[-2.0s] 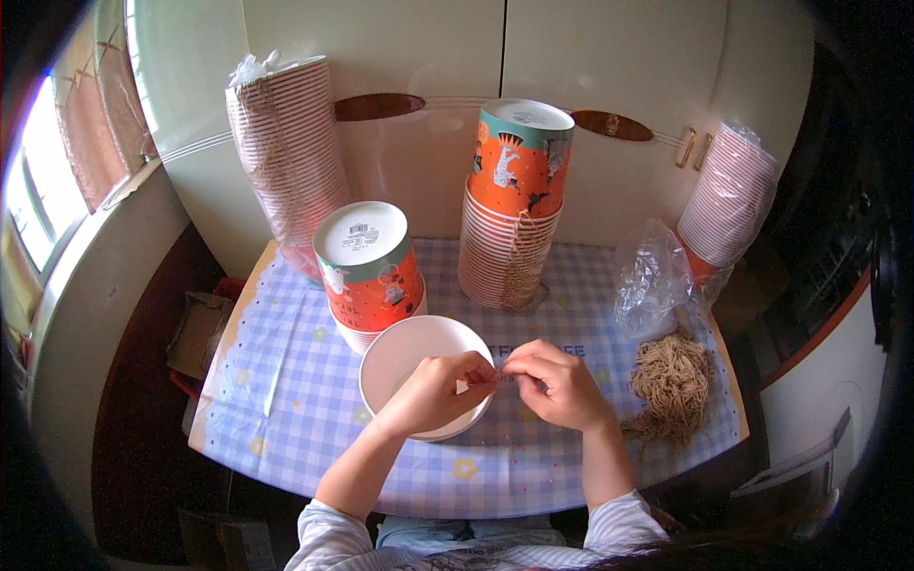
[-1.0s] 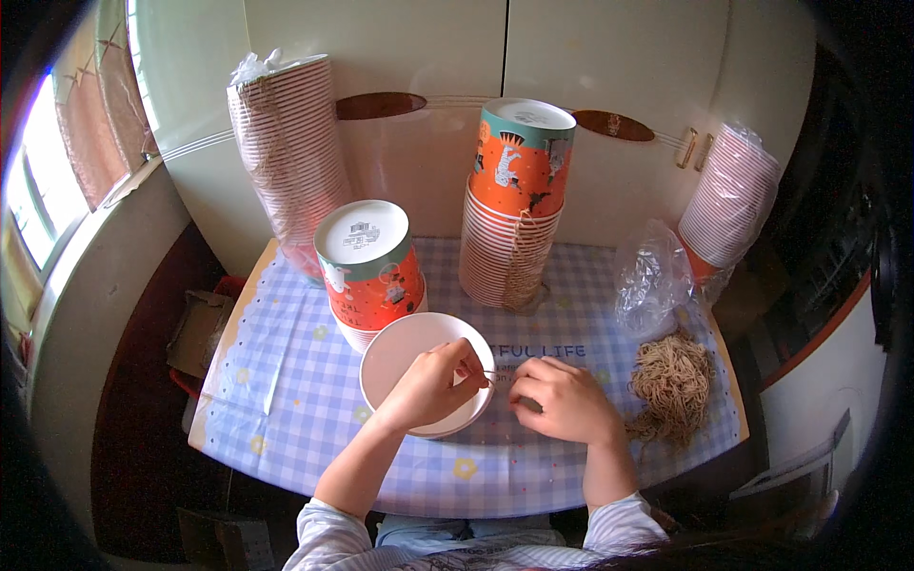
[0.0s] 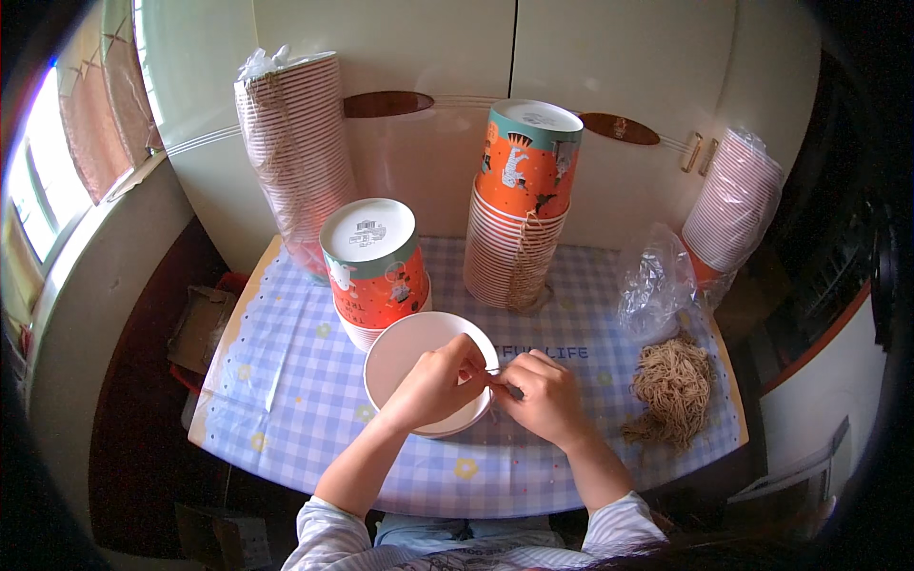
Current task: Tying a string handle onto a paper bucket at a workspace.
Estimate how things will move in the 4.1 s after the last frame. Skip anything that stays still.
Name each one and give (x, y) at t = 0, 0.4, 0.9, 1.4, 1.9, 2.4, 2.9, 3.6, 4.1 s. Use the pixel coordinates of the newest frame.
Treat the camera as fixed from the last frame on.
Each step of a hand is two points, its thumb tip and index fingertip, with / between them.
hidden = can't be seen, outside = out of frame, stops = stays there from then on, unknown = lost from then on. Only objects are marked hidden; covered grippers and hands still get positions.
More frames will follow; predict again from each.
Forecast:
left hand: (483, 379)/(475, 365) (481, 384)/(474, 380) (481, 384)/(474, 383) (464, 381)/(464, 373) (466, 375)/(471, 374) (481, 381)/(487, 373) (477, 375)/(480, 373) (482, 382)/(487, 366) (487, 387)/(494, 344)

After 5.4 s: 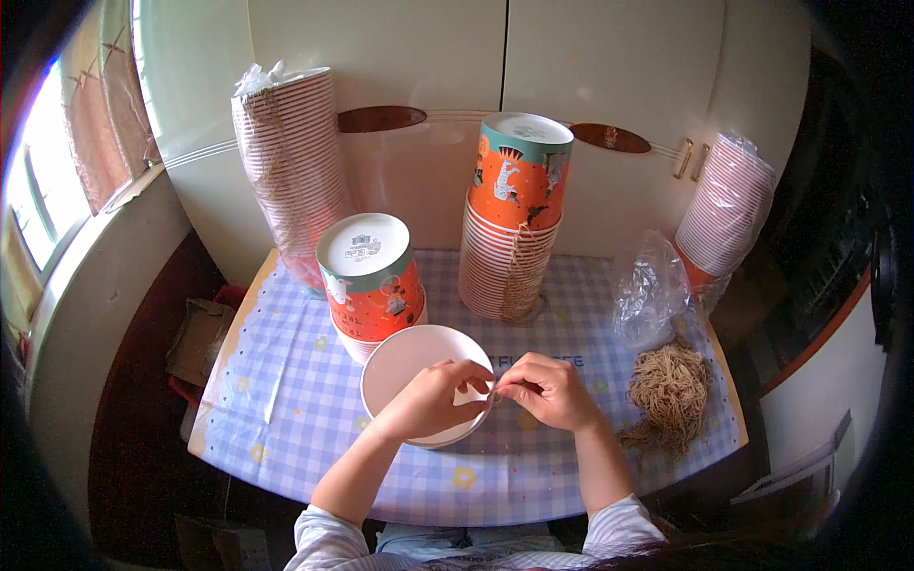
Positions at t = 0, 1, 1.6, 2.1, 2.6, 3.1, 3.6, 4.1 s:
left hand: (483, 407)/(492, 377) (462, 378)/(460, 377) (480, 408)/(475, 388) (483, 404)/(477, 396) (476, 396)/(475, 389) (470, 389)/(467, 384) stops
right hand: (500, 390)/(502, 384) (496, 393)/(496, 386) (493, 397)/(494, 390) (493, 392)/(496, 387) (492, 394)/(495, 390) (492, 400)/(491, 395) (494, 408)/(498, 403) (496, 400)/(500, 396)

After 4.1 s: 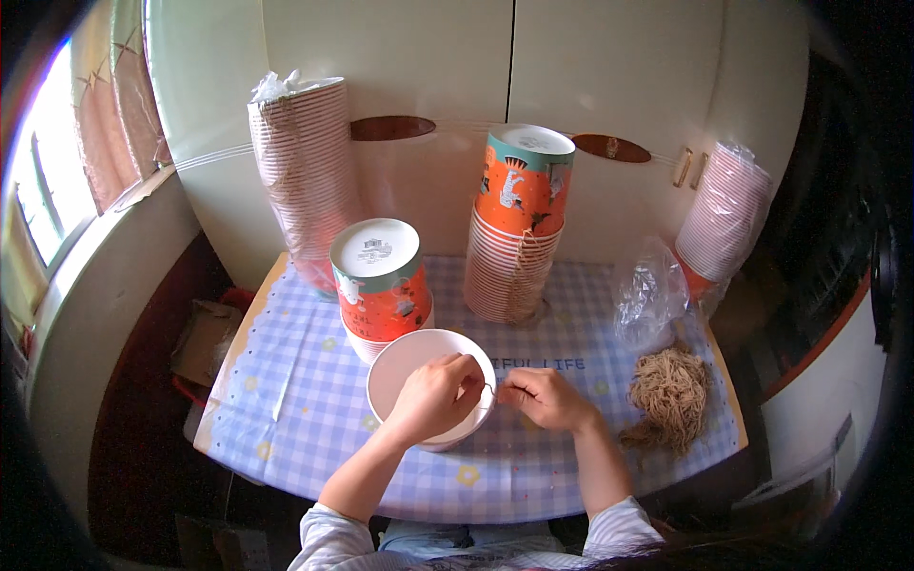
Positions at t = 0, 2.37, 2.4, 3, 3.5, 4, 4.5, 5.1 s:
piece of tan twine: (493, 391) (491, 471) (491, 471) (489, 465) (483, 461) (504, 478) (510, 488) (516, 496)
left hand: (473, 388)/(473, 383) (484, 501)/(484, 502) (484, 502)/(484, 503) (492, 500)/(491, 499) (495, 497)/(492, 494) (510, 516)/(506, 514) (519, 536)/(518, 533) (529, 544)/(526, 541)
right hand: (500, 397)/(503, 394) (500, 487)/(504, 486) (500, 489)/(503, 488) (490, 490)/(494, 485) (490, 477)/(495, 475) (493, 442)/(494, 443) (493, 434)/(492, 435) (494, 433)/(493, 428)

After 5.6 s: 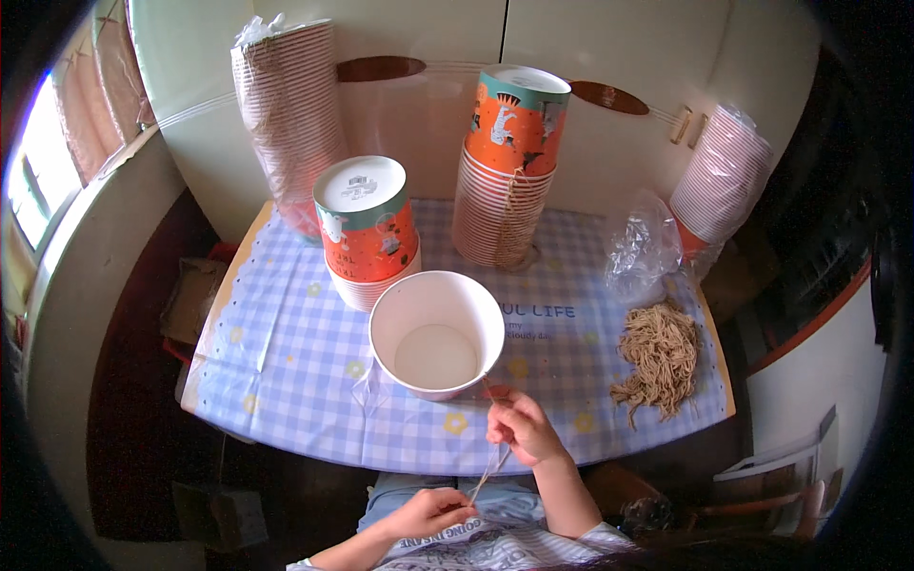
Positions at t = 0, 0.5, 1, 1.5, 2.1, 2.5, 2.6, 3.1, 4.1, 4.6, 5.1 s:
orange paper bucket with white interior: (437, 334) (466, 367) (474, 366) (469, 372) (477, 377) stops
piece of tan twine: (498, 454) (543, 416) (547, 427) (447, 386) (450, 419) (446, 436) (448, 436) (447, 437) (452, 415) (441, 402) (445, 398)
left hand: (468, 513)/(472, 510) (398, 488)/(398, 481) (387, 489)/(386, 482) (349, 400)/(353, 390) (376, 400)/(373, 391) (403, 427)/(401, 423) (407, 430)/(403, 427) (422, 430)/(417, 424) (426, 427)/(420, 416) (451, 432)/(445, 421) (440, 407)/(433, 398)
right hand: (495, 406)/(487, 388) (577, 363)/(573, 353) (595, 380)/(579, 365) (515, 413)/(513, 360) (470, 443)/(489, 426) (486, 440)/(501, 419) (486, 423)/(496, 408) (457, 400)/(450, 394) (459, 410)/(460, 411) (452, 391)/(452, 393) (452, 388)/(453, 388)

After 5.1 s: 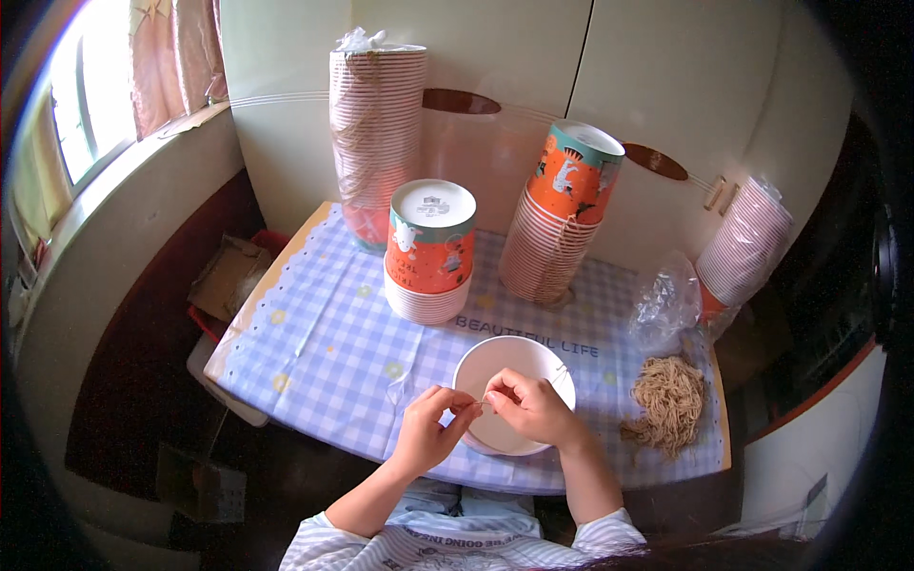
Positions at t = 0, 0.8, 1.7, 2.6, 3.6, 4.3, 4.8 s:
piece of tan twine: (481, 404) (478, 406) (476, 410) (466, 406) (469, 410) stops
right hand: (489, 395)/(490, 396) (471, 423)/(478, 412) (481, 414)/(487, 404) (471, 412)/(473, 402) (474, 410)/(476, 404) (476, 427)/(472, 401) (468, 423)/(475, 408)

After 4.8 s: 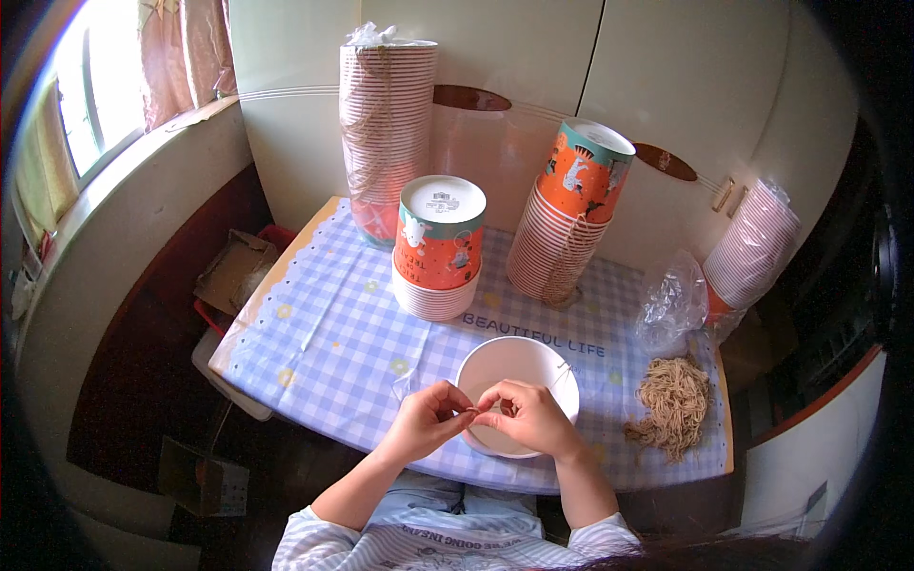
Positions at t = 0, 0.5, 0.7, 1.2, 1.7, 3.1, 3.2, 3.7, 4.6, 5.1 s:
left hand: (472, 415)/(467, 409) (465, 412)/(468, 409) (469, 409)/(473, 407) (471, 405)/(470, 399) (472, 401)/(471, 394) (435, 407)/(429, 398) (452, 418)/(451, 412) (474, 417)/(473, 404) (466, 409)/(465, 405) (460, 406)/(458, 400)
right hand: (475, 420)/(482, 406) (478, 414)/(482, 407) (480, 414)/(482, 407) (477, 413)/(485, 404) (480, 405)/(482, 397) (484, 402)/(486, 401) (485, 401)/(487, 400) (485, 401)/(487, 398) (482, 412)/(479, 405) (480, 413)/(478, 407)

